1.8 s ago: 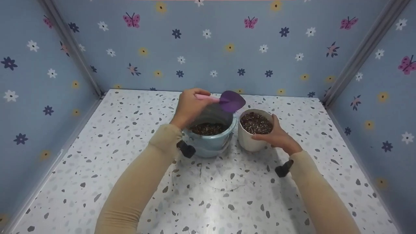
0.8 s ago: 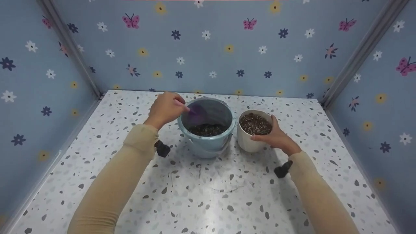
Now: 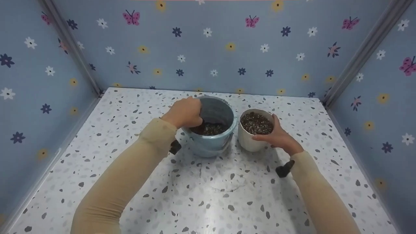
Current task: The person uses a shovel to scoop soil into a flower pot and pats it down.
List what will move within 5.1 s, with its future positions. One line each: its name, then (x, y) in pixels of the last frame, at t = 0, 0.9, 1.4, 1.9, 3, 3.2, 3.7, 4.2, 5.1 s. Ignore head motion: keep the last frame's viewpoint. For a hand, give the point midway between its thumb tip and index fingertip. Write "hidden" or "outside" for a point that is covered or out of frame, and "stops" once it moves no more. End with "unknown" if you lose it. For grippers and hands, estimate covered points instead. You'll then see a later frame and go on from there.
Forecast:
purple shovel with pink handle: (197, 125) (200, 121) (200, 128) (200, 124) (195, 126) (198, 126) (205, 125) (205, 119) (208, 106)
left hand: (191, 115) (196, 114) (192, 120) (191, 116) (186, 117) (189, 118) (193, 115) (190, 111) (192, 98)

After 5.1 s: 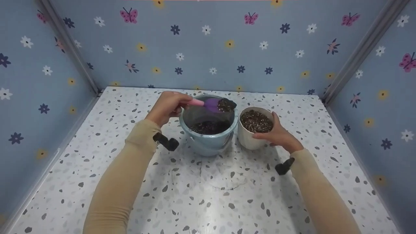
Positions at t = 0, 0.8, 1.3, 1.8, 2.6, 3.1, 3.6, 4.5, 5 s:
purple shovel with pink handle: (208, 104) (231, 104) (234, 105) (243, 107) (237, 103) (212, 100) (209, 114) (202, 115) (200, 114)
left hand: (191, 97) (219, 99) (223, 100) (230, 101) (224, 97) (200, 93) (197, 104) (192, 106) (189, 108)

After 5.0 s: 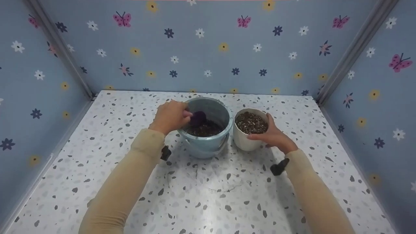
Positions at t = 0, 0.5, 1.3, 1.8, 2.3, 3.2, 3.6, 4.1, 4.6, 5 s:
purple shovel with pink handle: (194, 117) (198, 126) (200, 124) (200, 119) (198, 109) (226, 107) (230, 107) (234, 108) (223, 104) (202, 104)
left hand: (184, 111) (185, 117) (186, 112) (183, 110) (181, 101) (213, 101) (217, 102) (220, 103) (209, 99) (186, 94)

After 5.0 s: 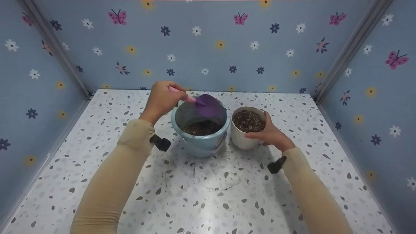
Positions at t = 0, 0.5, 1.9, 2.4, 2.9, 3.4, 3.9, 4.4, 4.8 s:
purple shovel with pink handle: (198, 102) (190, 113) (199, 125) (197, 123) (196, 118) (195, 108) (218, 104) (227, 106) (235, 108)
left hand: (183, 92) (180, 104) (186, 114) (182, 112) (178, 108) (178, 99) (201, 95) (215, 101) (227, 101)

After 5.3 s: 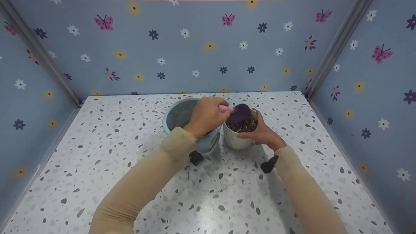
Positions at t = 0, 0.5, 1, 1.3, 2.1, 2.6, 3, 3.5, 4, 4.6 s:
purple shovel with pink handle: (235, 112) (233, 110) (237, 120) (241, 118) (234, 117) (236, 120) (235, 112) (241, 107) (240, 114) (230, 108)
left hand: (226, 106) (222, 108) (226, 114) (230, 114) (225, 113) (229, 112) (229, 102) (232, 100) (232, 106) (220, 103)

